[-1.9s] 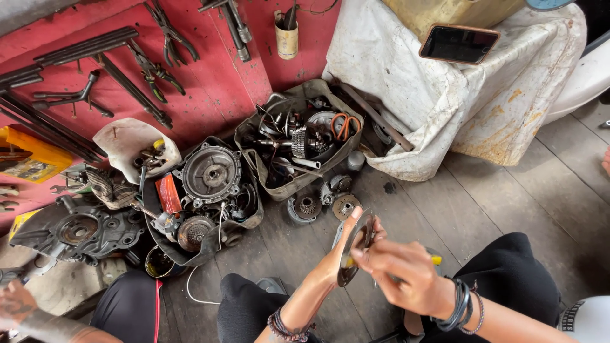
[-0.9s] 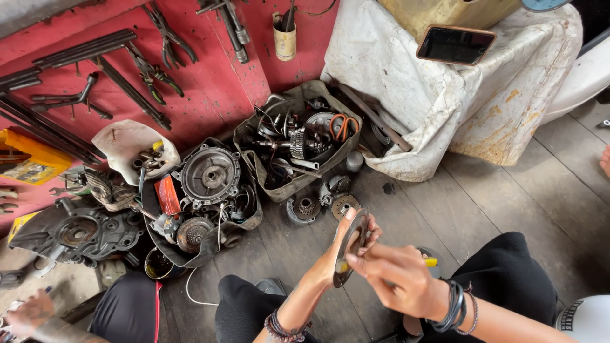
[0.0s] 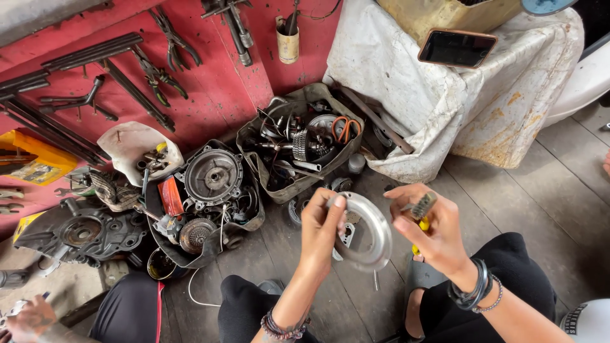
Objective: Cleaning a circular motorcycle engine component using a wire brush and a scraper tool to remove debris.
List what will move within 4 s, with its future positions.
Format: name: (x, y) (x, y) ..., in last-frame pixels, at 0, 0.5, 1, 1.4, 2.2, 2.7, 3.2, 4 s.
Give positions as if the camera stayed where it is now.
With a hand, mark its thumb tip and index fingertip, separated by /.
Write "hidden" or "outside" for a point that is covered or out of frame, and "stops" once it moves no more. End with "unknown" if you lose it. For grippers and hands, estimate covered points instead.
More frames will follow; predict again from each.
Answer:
round metal ring plate: (360, 232) (377, 206) (368, 191) (381, 172) (373, 187) (376, 181) (346, 223) (335, 222)
yellow-handled wire brush: (422, 223) (443, 205) (439, 210) (438, 209) (439, 208) (439, 211) (412, 229) (401, 231)
left hand: (341, 198)/(344, 207) (343, 207)/(346, 208) (336, 205)/(338, 201) (338, 205)/(336, 195) (333, 203)/(335, 202) (360, 214)/(352, 226) (317, 228)/(359, 177) (295, 224)/(343, 174)
right hand: (393, 216)/(388, 192) (417, 188)/(408, 184) (405, 203)/(403, 192) (404, 204)/(406, 189) (408, 198)/(416, 208) (411, 197)/(416, 209) (379, 224)/(387, 229) (373, 240)/(379, 254)

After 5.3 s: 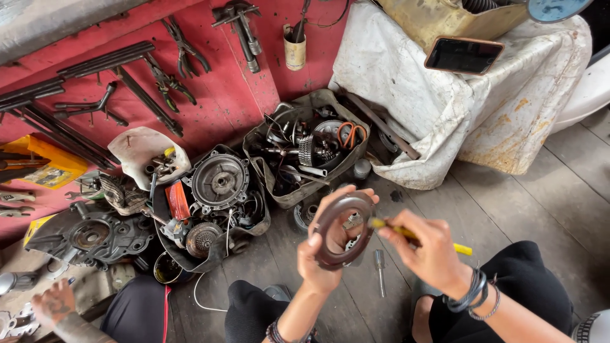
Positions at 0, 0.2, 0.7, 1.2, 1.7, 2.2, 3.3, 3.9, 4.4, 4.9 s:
round metal ring plate: (344, 231) (355, 235) (363, 239) (349, 229) (291, 307) outside outside (424, 262) (361, 213) (360, 202)
yellow-handled wire brush: (417, 237) (419, 230) (404, 249) (423, 223) outside outside outside (525, 292) (432, 221) (429, 215)
left hand: (319, 235)/(353, 187) (338, 244)/(369, 193) (356, 259)/(382, 202) (324, 238)/(351, 176) (255, 318)/(282, 253) outside/(288, 299) outside (329, 244)/(374, 200) (310, 207)/(364, 161) (313, 189)/(367, 144)
right hand: (382, 230)/(393, 231) (388, 221)/(401, 226) (386, 227)/(394, 231) (395, 222)/(406, 212) outside outside outside (477, 265)/(479, 264) (397, 209)/(398, 205) (399, 201)/(398, 191)

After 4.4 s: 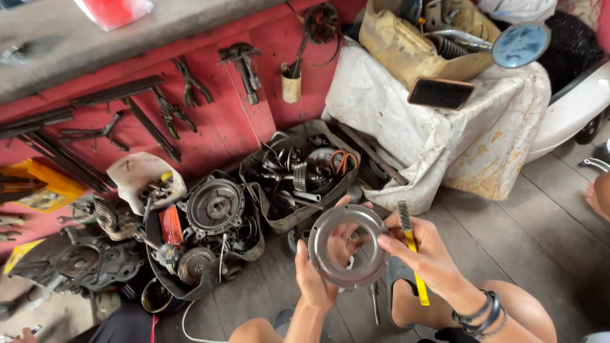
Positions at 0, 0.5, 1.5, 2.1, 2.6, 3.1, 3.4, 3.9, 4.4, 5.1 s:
round metal ring plate: (349, 246) (348, 236) (319, 245) (319, 262) outside outside outside outside outside outside
yellow-handled wire brush: (414, 252) (410, 246) (385, 272) (384, 287) outside outside outside outside outside outside
left hand: (302, 241)/(350, 198) (304, 225)/(351, 184) (294, 257)/(312, 207) (301, 278)/(314, 219) outside/(294, 334) outside outside outside outside outside/(293, 322)
right hand: (382, 242)/(383, 238) (383, 234)/(382, 225) (357, 267)/(364, 264) (358, 285)/(365, 282) outside outside outside outside outside outside

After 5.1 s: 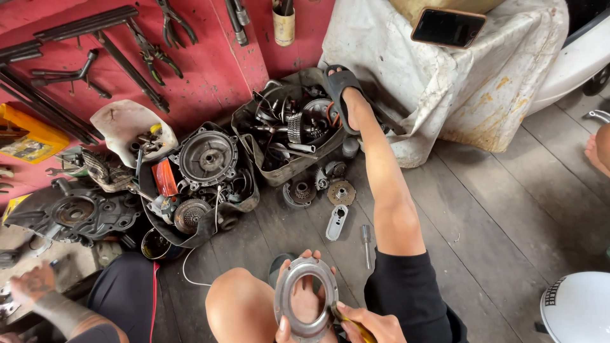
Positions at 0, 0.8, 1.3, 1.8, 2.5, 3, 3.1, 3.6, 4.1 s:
round metal ring plate: (306, 298) (315, 303) (329, 315) (320, 315) (318, 312) (315, 322) (319, 328) (302, 333) (314, 330)
yellow-handled wire brush: (358, 328) (367, 329) (374, 327) (369, 332) (368, 330) (369, 340) (374, 335) (367, 334) (370, 320)
left hand: (284, 320)/(290, 262) (296, 320)/(301, 262) (312, 330)/(323, 270) (316, 291)/(322, 273) (320, 283)/(317, 275) outside/(306, 285) outside/(308, 289) outside/(287, 284) outside/(302, 279)
right hand: (347, 321)/(344, 312) (359, 323)/(350, 304) (364, 320)/(358, 301) (359, 325)/(352, 306) (359, 324)/(353, 306) (359, 334)/(352, 313) (361, 330)/(357, 310) (354, 332)/(350, 311) (361, 320)/(356, 301)

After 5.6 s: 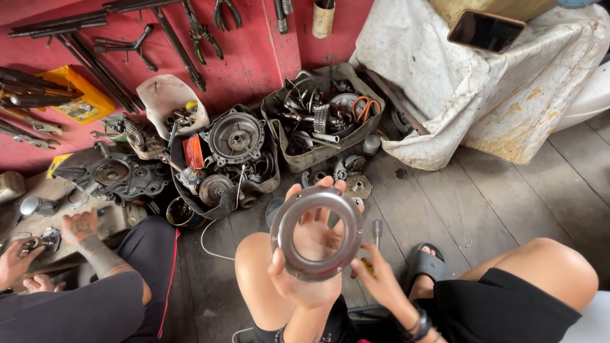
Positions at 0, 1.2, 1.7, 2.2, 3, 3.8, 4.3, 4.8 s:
round metal ring plate: (316, 233) (345, 156) (364, 154) (355, 152) (397, 132) (388, 146) (383, 153) (367, 167)
yellow-handled wire brush: (368, 268) (400, 188) (417, 180) (418, 176) (448, 161) (444, 163) (440, 166) (422, 174)
left hand: (282, 252)/(299, 186) (313, 150)/(342, 122) (341, 153)/(362, 119) (328, 147)/(352, 118) (417, 297)/(416, 295) (423, 268)/(444, 263) (473, 312)/(468, 301) unknown
right hand: (355, 264)/(357, 246) (377, 194)/(374, 187) (393, 182)/(395, 176) (390, 174)/(389, 171) (430, 139)/(433, 141) (418, 152)/(435, 156) (415, 155)/(430, 161) (390, 161)/(410, 171)

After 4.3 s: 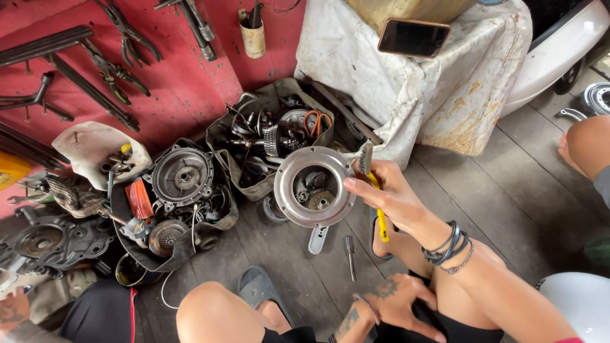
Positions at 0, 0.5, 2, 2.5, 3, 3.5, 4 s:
round metal ring plate: (315, 187) (303, 202) (275, 199) (283, 201) (280, 201) (280, 199) (285, 199)
yellow-handled wire brush: (376, 192) (360, 201) (353, 205) (353, 212) (346, 229) stops
right hand: (348, 184)/(365, 188) (327, 192)/(348, 199) (345, 209)/(342, 182) (324, 215)/(331, 219) (317, 229)/(326, 232) (317, 229)/(325, 232) (318, 236)/(324, 233)

